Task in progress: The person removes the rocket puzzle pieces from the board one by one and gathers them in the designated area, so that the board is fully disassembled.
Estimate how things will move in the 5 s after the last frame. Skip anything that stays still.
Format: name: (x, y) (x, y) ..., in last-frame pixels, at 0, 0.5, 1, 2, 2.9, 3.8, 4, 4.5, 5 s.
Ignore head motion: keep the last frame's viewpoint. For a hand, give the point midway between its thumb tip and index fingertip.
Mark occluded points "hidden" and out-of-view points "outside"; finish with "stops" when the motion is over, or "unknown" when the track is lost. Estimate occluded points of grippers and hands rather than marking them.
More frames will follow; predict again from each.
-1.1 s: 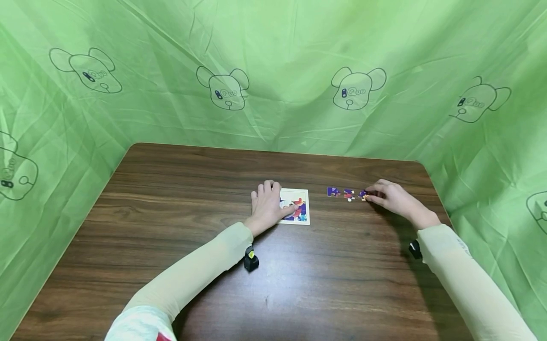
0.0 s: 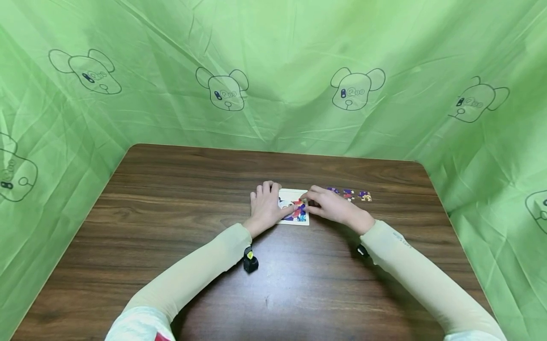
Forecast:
purple, white and red puzzle piece: (281, 203) (281, 203) (281, 203) (281, 203) (281, 203) (279, 203) (279, 203) (282, 202) (309, 201)
left hand: (288, 199) (281, 198) (280, 200) stops
right hand: (302, 206) (301, 206) (296, 207) (282, 206) (283, 206) (282, 202) (281, 202) (285, 199) (313, 200)

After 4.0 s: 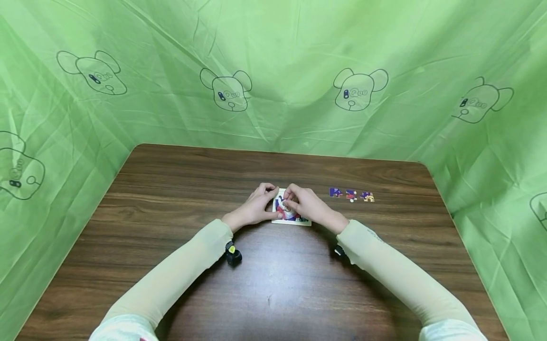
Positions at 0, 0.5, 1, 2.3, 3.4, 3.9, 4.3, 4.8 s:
purple, white and red puzzle piece: (282, 203) (284, 202) (311, 201) (334, 210) stops
right hand: (283, 202) (288, 199) (315, 200) (339, 210) (340, 212) (340, 210) (328, 205) (300, 206)

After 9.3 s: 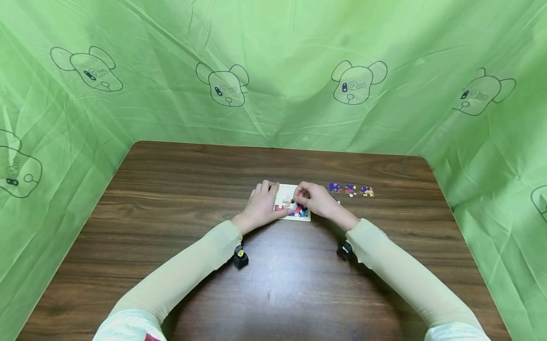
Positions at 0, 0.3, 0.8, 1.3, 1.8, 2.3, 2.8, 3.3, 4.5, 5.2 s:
white puzzle piece with rocket window: (291, 201) (290, 201) (290, 200) (290, 200) (290, 200) (290, 201) (290, 201) (290, 200) (325, 201) (350, 207)
right hand: (294, 199) (294, 199) (294, 197) (294, 197) (293, 201) (294, 201) (294, 203) (293, 202) (330, 202) (357, 206)

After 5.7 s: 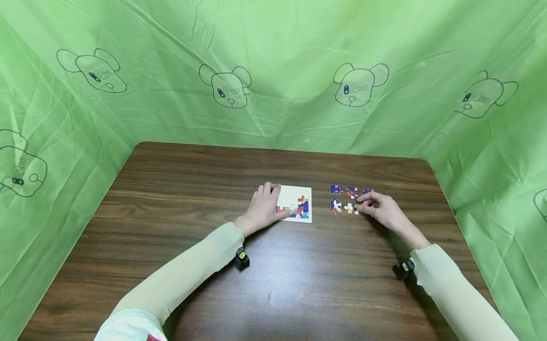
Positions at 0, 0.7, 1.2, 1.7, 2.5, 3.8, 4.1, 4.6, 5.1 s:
orange and purple puzzle piece: (303, 201) (303, 201) (303, 201) (303, 201) (303, 201) (304, 201) (302, 202) (306, 200) (333, 201)
right hand: (358, 206) (357, 209) (359, 204) (334, 196) (303, 205) (305, 200) (304, 200) (308, 198) (337, 200)

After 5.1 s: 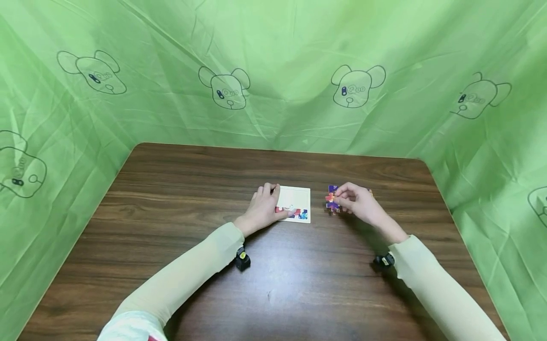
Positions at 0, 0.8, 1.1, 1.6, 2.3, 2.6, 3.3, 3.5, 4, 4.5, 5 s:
orange and purple puzzle piece: (332, 201) (367, 208) stops
right hand: (335, 200) (372, 206) (376, 206) (376, 206) (376, 206) (376, 206) (345, 199) (328, 200) (295, 203) (287, 207) (285, 210)

